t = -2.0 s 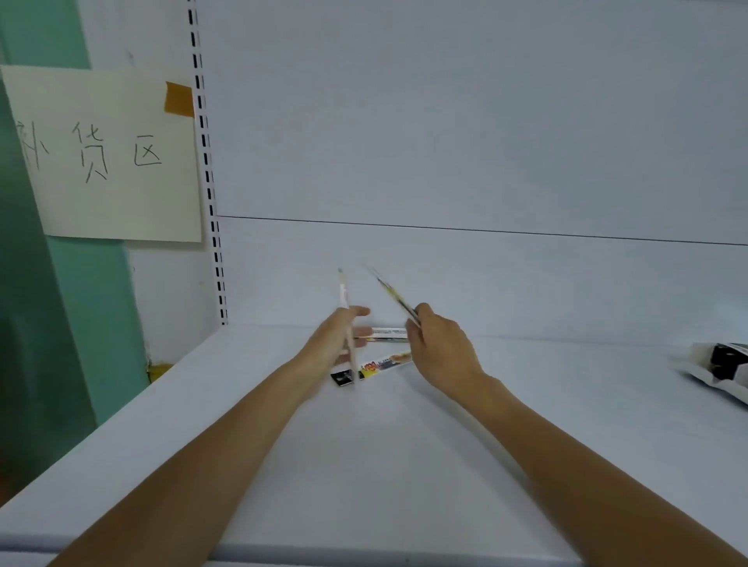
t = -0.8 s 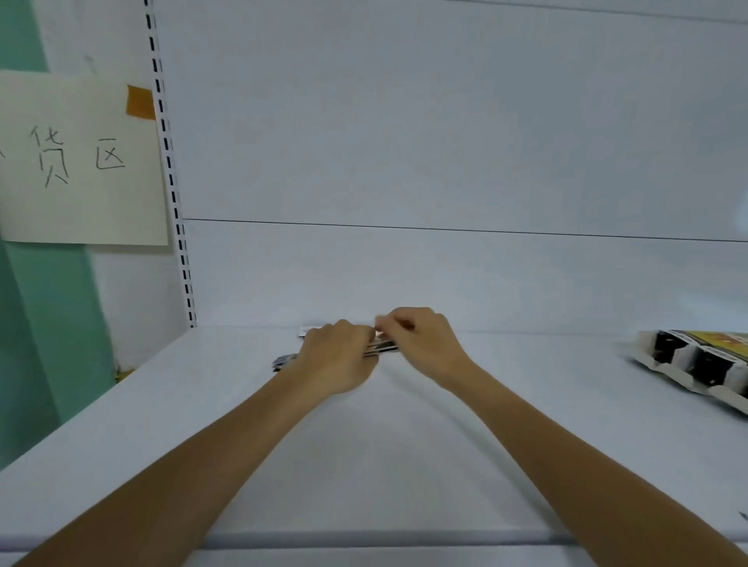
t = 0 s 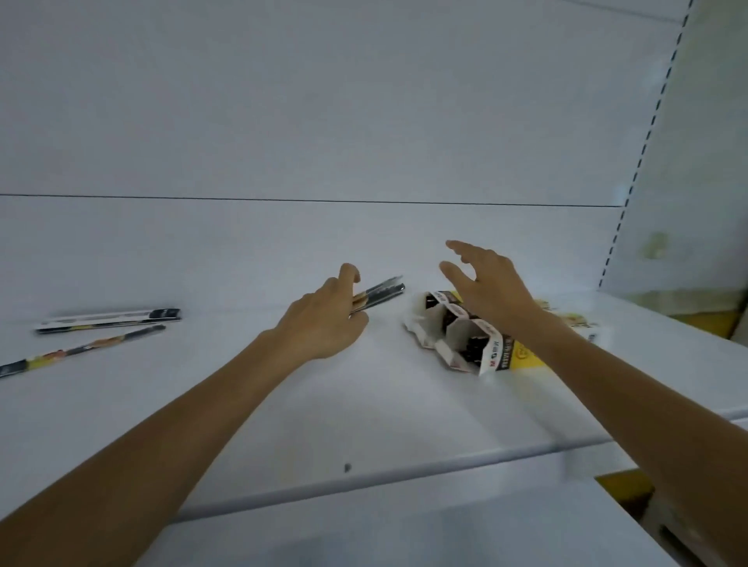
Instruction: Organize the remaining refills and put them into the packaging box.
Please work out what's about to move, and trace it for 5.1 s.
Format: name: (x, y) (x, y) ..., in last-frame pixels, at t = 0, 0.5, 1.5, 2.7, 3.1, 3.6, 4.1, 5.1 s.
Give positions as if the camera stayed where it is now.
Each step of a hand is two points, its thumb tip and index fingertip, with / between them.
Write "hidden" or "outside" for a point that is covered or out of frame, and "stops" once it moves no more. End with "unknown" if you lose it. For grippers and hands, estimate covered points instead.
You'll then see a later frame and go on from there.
bunch of wrapped pen refills: (348, 304) (408, 343) (416, 351) hidden hidden hidden hidden hidden
left hand: (362, 307)/(359, 281) (432, 338)/(428, 326) (414, 312)/(387, 317) (472, 321)/(484, 330) (472, 337)/(485, 332) (429, 325)/(423, 303) (136, 374)/(146, 350) (14, 352)/(31, 350)
right hand: (442, 261)/(446, 239) (555, 300)/(548, 316) (561, 305)/(559, 324) (561, 307)/(555, 323) (549, 308)/(533, 315) (495, 278)/(482, 246) (240, 268)/(233, 222) (145, 326)/(140, 305)

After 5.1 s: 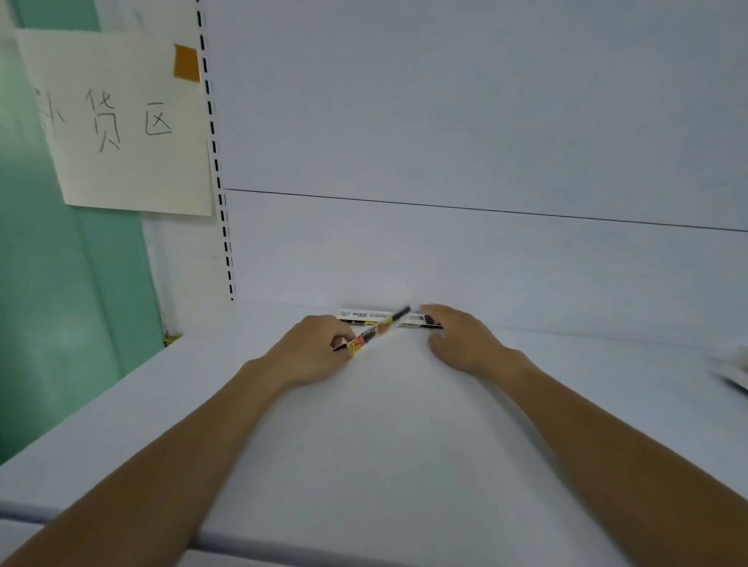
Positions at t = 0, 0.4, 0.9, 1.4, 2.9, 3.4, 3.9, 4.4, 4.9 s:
pen refill in colorful wrapper: (372, 333) (359, 300) (380, 318) (412, 377) (600, 373) outside outside outside hidden
pen refill in white and black wrapper: (388, 317) (410, 345) (408, 396) (401, 391) (626, 385) outside outside outside hidden
left hand: (350, 344)/(356, 343) (323, 321)/(330, 323) (344, 333)/(358, 334) (416, 405)/(400, 368) (599, 377)/(584, 381) outside outside outside outside
right hand: (435, 334)/(420, 310) (449, 340)/(440, 343) (408, 361)/(420, 386) (435, 334)/(432, 322) (666, 358)/(657, 360) outside outside outside outside

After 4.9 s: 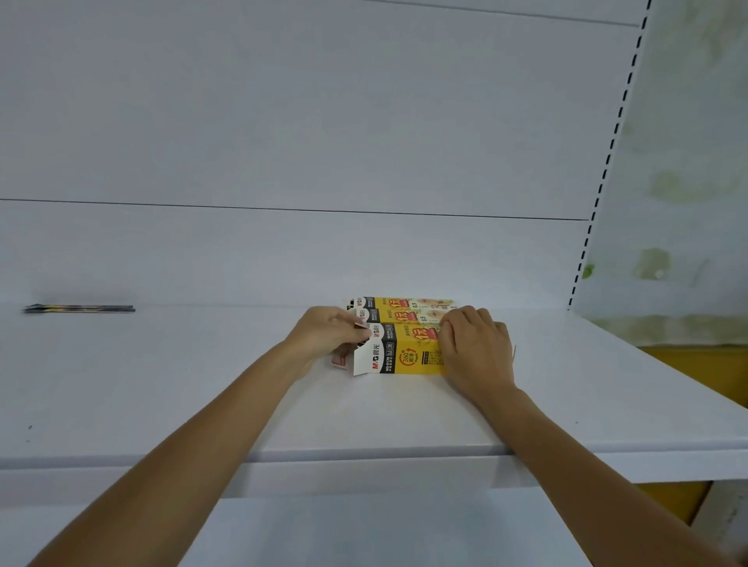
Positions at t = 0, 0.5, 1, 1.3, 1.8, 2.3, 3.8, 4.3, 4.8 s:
black and yellow wrapped pen refills: (79, 309) (79, 309) (79, 309) (79, 309) (79, 309) (68, 308) (324, 317) (296, 337) (314, 339)
left hand: (368, 335)/(365, 329) (359, 325)/(353, 328) (361, 361)/(394, 347) (319, 323)/(346, 325) (23, 349)/(51, 356) outside (311, 335)/(294, 325) (310, 325)/(296, 334) (331, 331)/(315, 339)
right hand: (449, 322)/(448, 333) (449, 321)/(448, 337) (440, 325)/(445, 334) (405, 321)/(401, 315) (157, 315)/(162, 288) (81, 311)/(86, 313) (348, 279)/(345, 286) (510, 325)/(502, 347) (508, 326)/(505, 346)

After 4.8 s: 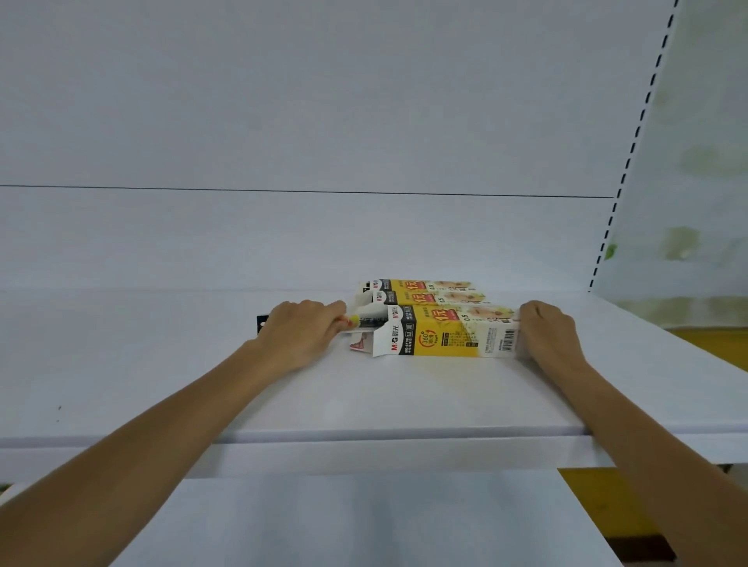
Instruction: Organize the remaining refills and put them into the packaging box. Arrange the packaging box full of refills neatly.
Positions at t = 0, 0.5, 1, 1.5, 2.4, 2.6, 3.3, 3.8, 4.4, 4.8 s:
black and yellow wrapped pen refills: (332, 321) (358, 320) (352, 323) (345, 327) (360, 323) hidden hidden hidden hidden hidden
yellow and white M&G refill box: (450, 330) (442, 331) (432, 334) stops
left hand: (350, 313)/(333, 322) (374, 314)/(359, 312) (367, 315)/(363, 304) (321, 325)/(320, 324) (359, 321)/(362, 315) (362, 317)/(365, 310) (368, 323)/(384, 317) (357, 323)/(364, 321) (344, 331)/(352, 321) (348, 338)/(338, 344)
right hand: (531, 308)/(527, 328) (500, 302)/(508, 330) (494, 304)/(502, 309) (492, 303)/(501, 316) (494, 303)/(504, 317) (492, 304)/(504, 316) (490, 304)/(504, 317) (493, 305)/(503, 316) (491, 308)/(496, 318) (483, 319)/(489, 333)

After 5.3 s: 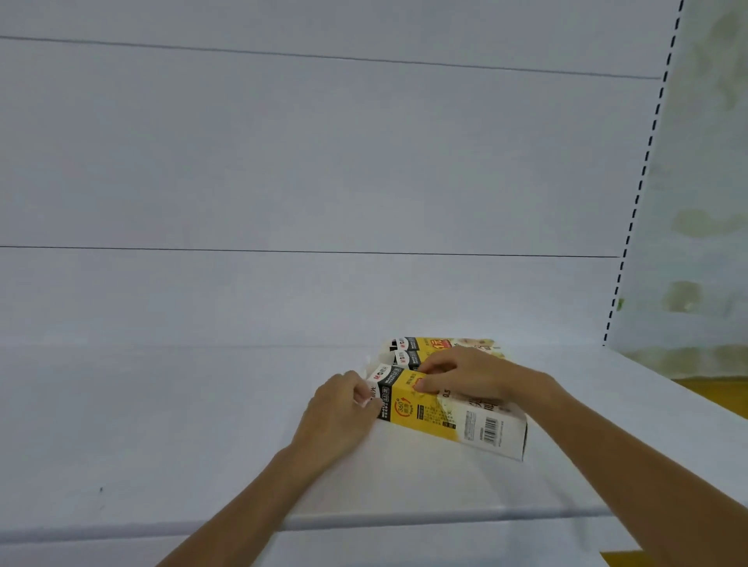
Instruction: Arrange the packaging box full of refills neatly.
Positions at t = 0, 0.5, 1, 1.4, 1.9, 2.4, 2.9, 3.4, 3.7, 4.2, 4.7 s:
yellow and white M&G refill box: (446, 413) (438, 409) (465, 371) (490, 351) (498, 361) (491, 365) stops
left hand: (374, 391)/(369, 390) (369, 379)/(369, 364) (446, 361)/(410, 292) (488, 340)/(467, 262) (501, 338)/(479, 252) (497, 360)/(458, 295) (509, 367)/(474, 332) (490, 359)/(458, 275) (490, 358)/(469, 277) (487, 364)/(473, 356) (476, 372)/(472, 363)
right hand: (411, 384)/(412, 382) (370, 388)/(372, 352) (405, 319)/(433, 281) (469, 292)/(491, 257) (489, 279)/(477, 263) (483, 273)/(485, 273) (483, 287)/(480, 278) (482, 249)/(473, 271) (480, 278)/(466, 277) (482, 275)/(466, 274) (482, 267)/(463, 265)

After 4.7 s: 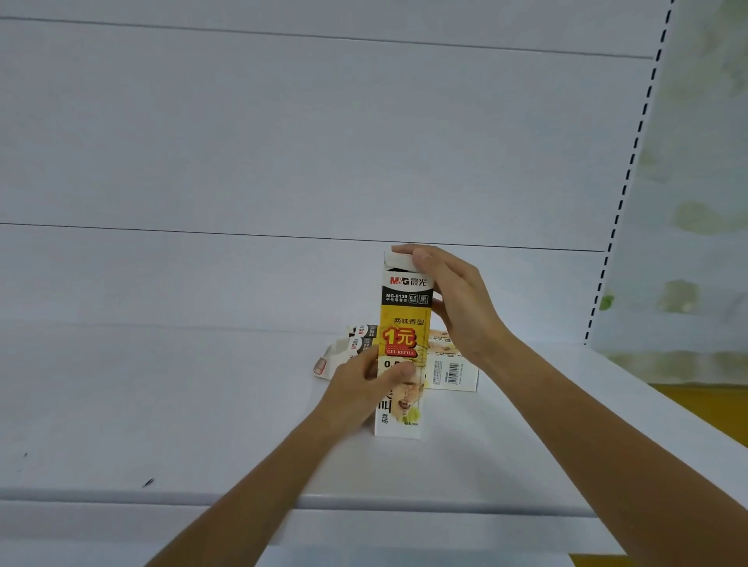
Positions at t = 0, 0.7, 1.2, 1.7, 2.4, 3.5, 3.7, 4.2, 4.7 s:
yellow and white M&G refill box: (403, 353) (404, 361) (407, 370) (416, 422) (423, 405) (397, 373) (402, 386) stops
yellow and white M&G refill box: (415, 367) (415, 367) (415, 367) (415, 367) (411, 349) (423, 276) (419, 300) (408, 359) (396, 361)
left hand: (414, 361)/(412, 352) (417, 359)/(409, 349) (406, 288)/(404, 253) (346, 364)/(321, 374) (389, 398)/(379, 356) (370, 376)/(349, 343) (385, 340)/(354, 292) (425, 319)/(394, 248) (418, 333)/(390, 261)
right hand: (416, 251)/(393, 249) (394, 275)/(389, 267) (377, 376)/(384, 328) (438, 422)/(433, 360) (399, 353)/(401, 332) (398, 283)/(422, 240) (377, 290)/(423, 259) (413, 293)/(420, 253) (419, 266)/(402, 264)

